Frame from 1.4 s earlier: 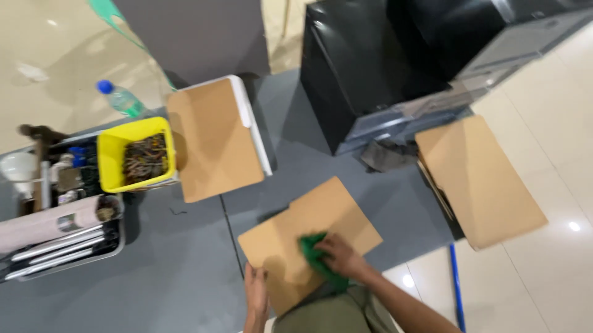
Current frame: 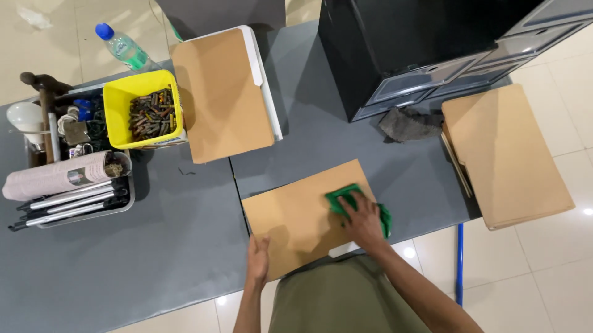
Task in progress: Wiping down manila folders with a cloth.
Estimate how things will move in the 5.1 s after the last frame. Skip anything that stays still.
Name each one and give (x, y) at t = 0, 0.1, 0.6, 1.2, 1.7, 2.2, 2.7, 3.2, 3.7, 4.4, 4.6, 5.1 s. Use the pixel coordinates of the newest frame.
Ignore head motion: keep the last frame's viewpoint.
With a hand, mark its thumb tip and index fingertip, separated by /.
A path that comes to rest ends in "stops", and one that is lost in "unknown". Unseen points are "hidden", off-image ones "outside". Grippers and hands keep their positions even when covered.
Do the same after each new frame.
manila folder with white edge: (313, 218) (313, 217) (312, 219) (313, 214) (274, 196) (236, 104) (231, 93) (236, 95) (242, 107) stops
green cloth: (358, 208) (337, 210) (356, 197) (289, 230) (395, 224) (376, 231) (375, 229) (390, 233) (436, 229) (466, 251) (469, 256) (467, 257)
stack of manila folders: (506, 155) (506, 155) (506, 155) (506, 155) (506, 155) (506, 155) (506, 155) (506, 155) (506, 155) (506, 155) (507, 148) (524, 161)
left hand: (265, 236)/(265, 235) (267, 237)/(263, 228) (268, 238)/(267, 230) (254, 234)/(263, 230) (233, 233)/(228, 219) (253, 161)/(248, 156) (247, 152)/(251, 156) (246, 151)/(249, 152) (308, 174)/(306, 177) (503, 233)/(512, 205) (488, 214)/(501, 200) (495, 224)/(497, 209)
right hand: (343, 222)/(341, 197) (321, 227)/(319, 205) (342, 207)/(342, 190) (282, 249)/(270, 238) (397, 217)/(397, 206) (373, 224)/(373, 214) (372, 226)/(371, 216) (380, 232)/(377, 221) (415, 219)/(411, 206) (429, 251)/(429, 230) (435, 243)/(429, 235) (450, 227)/(439, 223)

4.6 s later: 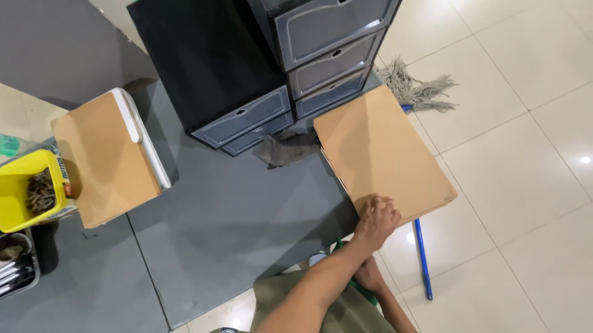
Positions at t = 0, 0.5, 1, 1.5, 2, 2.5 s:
green cloth: (357, 276) (359, 276) (336, 255) (317, 253) (320, 254) (323, 267)
stack of manila folders: (384, 155) (388, 169) (399, 194) stops
left hand: (387, 224)/(394, 209) (385, 236)/(384, 221) (267, 258)/(264, 251) (223, 305)/(215, 290) (204, 315)/(191, 293) (197, 307)/(181, 284)
right hand: (348, 262)/(345, 252) (365, 242)/(358, 237) (344, 223)/(353, 208) (313, 237)/(321, 214) (315, 242)/(329, 217) (227, 285)/(228, 257)

